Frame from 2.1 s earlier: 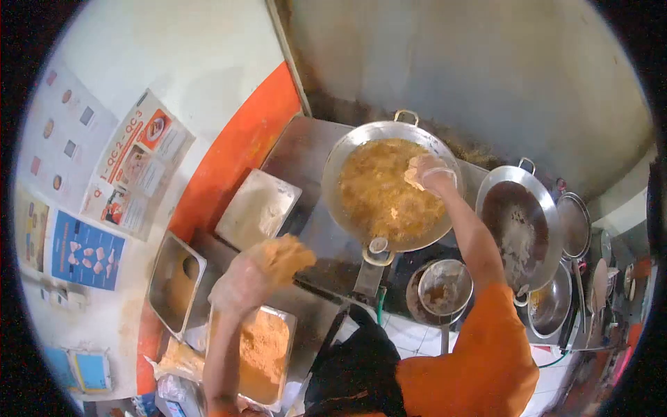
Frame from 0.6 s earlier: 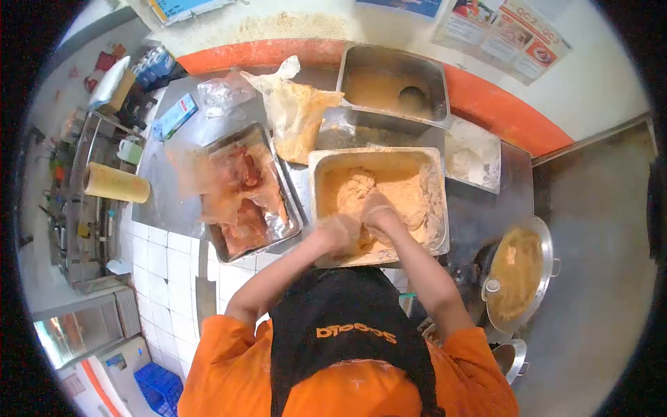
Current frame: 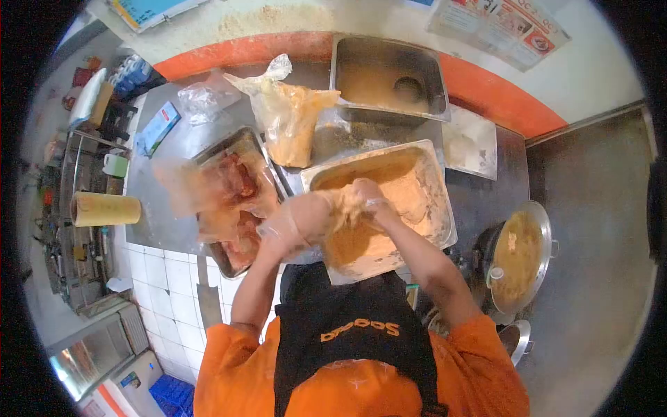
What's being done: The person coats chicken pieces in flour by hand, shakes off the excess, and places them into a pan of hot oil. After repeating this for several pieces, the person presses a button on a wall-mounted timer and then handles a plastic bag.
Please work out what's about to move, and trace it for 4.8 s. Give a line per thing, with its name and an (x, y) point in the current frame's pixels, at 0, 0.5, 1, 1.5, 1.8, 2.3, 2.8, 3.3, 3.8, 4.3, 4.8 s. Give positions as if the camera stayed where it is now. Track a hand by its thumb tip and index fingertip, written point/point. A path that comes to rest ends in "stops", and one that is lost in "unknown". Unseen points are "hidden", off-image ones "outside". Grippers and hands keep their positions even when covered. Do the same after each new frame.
flour-coated chicken piece: (348, 204) (366, 229) (351, 211) (358, 203) (357, 204) (355, 206) (354, 207) (354, 204) (366, 232) (365, 223) (510, 261)
left hand: (331, 219)/(322, 211) (336, 182)/(337, 169) (310, 198)/(310, 184) (323, 187)/(322, 172) (343, 206)/(338, 189) (284, 200)/(283, 187) (286, 205)/(285, 189) (295, 211)/(293, 193) (352, 193)/(354, 182) (364, 195)/(371, 187) (453, 198)/(454, 189)
right hand: (350, 195)/(356, 189) (366, 231)/(370, 219) (349, 218)/(340, 196) (354, 239)/(352, 234) (370, 238)/(369, 237) (356, 220)/(363, 218) (361, 226)/(363, 219) (354, 223)/(356, 219) (368, 237)/(370, 229) (369, 231)/(370, 234) (510, 271)/(514, 260)

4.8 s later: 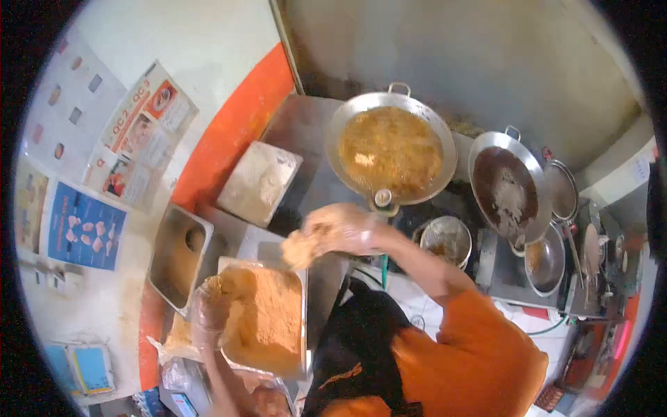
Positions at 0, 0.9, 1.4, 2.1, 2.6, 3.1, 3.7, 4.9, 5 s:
flour-coated chicken piece: (300, 250) (440, 147) hidden hidden hidden hidden hidden hidden hidden
flour-coated chicken piece: hidden hidden hidden (240, 329) (228, 342) (171, 279) (176, 284) (251, 326) (249, 321)
steel pan of orange flour: (261, 317) (261, 317) (261, 317) (261, 317) (261, 317) (246, 309) stops
left hand: (229, 295)/(227, 287) (358, 127)/(359, 124) (285, 161)/(275, 156) (228, 348)/(214, 340) (223, 339)/(226, 339) (166, 273)/(163, 270) (165, 276)/(163, 272) (211, 366)/(210, 365) (209, 366)/(208, 365)
right hand: (315, 249)/(311, 235) (463, 171)/(461, 166) (293, 268)/(284, 265) (228, 343)/(216, 330) (262, 306)/(258, 290) (244, 331)/(245, 320) (253, 337)/(257, 335) (251, 332)/(257, 321) (254, 331)/(248, 325)

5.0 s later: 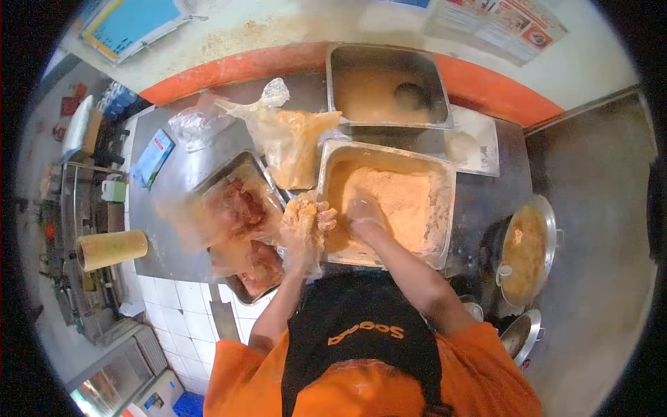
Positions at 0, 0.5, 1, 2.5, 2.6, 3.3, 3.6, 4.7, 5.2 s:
flour-coated chicken piece: (360, 201) (358, 191) (367, 196) (369, 184) (369, 183) (364, 193) (356, 197) (363, 197) (453, 195)
left hand: (314, 203)/(312, 200) (328, 213)/(324, 207) (331, 213)/(329, 207) (328, 213)/(325, 205) (334, 215)/(331, 206) (331, 216)/(327, 208) (330, 216)/(327, 206) (337, 218)/(339, 214) (367, 229)/(364, 217)
right hand: (350, 212)/(353, 201) (360, 204)/(361, 176) (383, 222)/(382, 205) (363, 197)/(363, 190) (364, 188)/(368, 184) (364, 235)/(370, 228) (354, 211)/(357, 208) (365, 201)/(362, 196) (463, 203)/(470, 194)

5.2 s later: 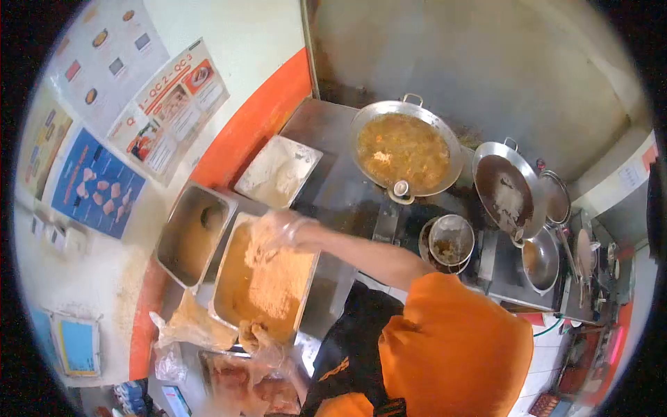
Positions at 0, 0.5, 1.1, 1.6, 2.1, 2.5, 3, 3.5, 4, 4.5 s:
flour-coated chicken piece: (260, 248) (413, 127) (405, 112) hidden hidden hidden hidden hidden hidden hidden
steel pan of orange flour: (265, 279) (265, 279) (267, 274) (271, 285) (270, 289) (270, 295) stops
left hand: (253, 325)/(245, 322) (256, 348)/(246, 346) (266, 314)/(247, 318) (258, 342)/(243, 336) (252, 346)/(238, 340) (269, 355)/(262, 347) (254, 323)/(250, 305) (279, 361)/(279, 345) (260, 349)/(233, 319) (285, 330)/(244, 305)
right hand: (267, 244)/(266, 231) (418, 127)/(418, 121) (404, 71)/(404, 69) (264, 267)/(260, 268) (247, 317)/(246, 314) (279, 296)/(286, 301) (249, 299)/(250, 298) (277, 277)/(272, 273) (259, 286)/(259, 279) (264, 283)/(259, 279)

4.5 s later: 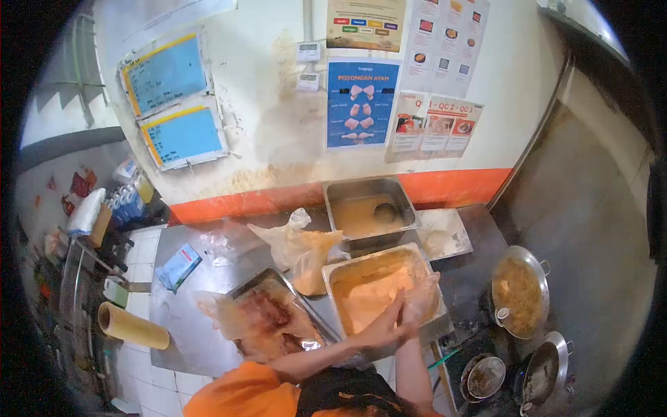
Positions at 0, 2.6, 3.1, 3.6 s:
left hand: (411, 321)/(399, 283) (207, 181)/(206, 179) unknown
right hand: (409, 285)/(402, 280) (434, 406)/(439, 404) unknown

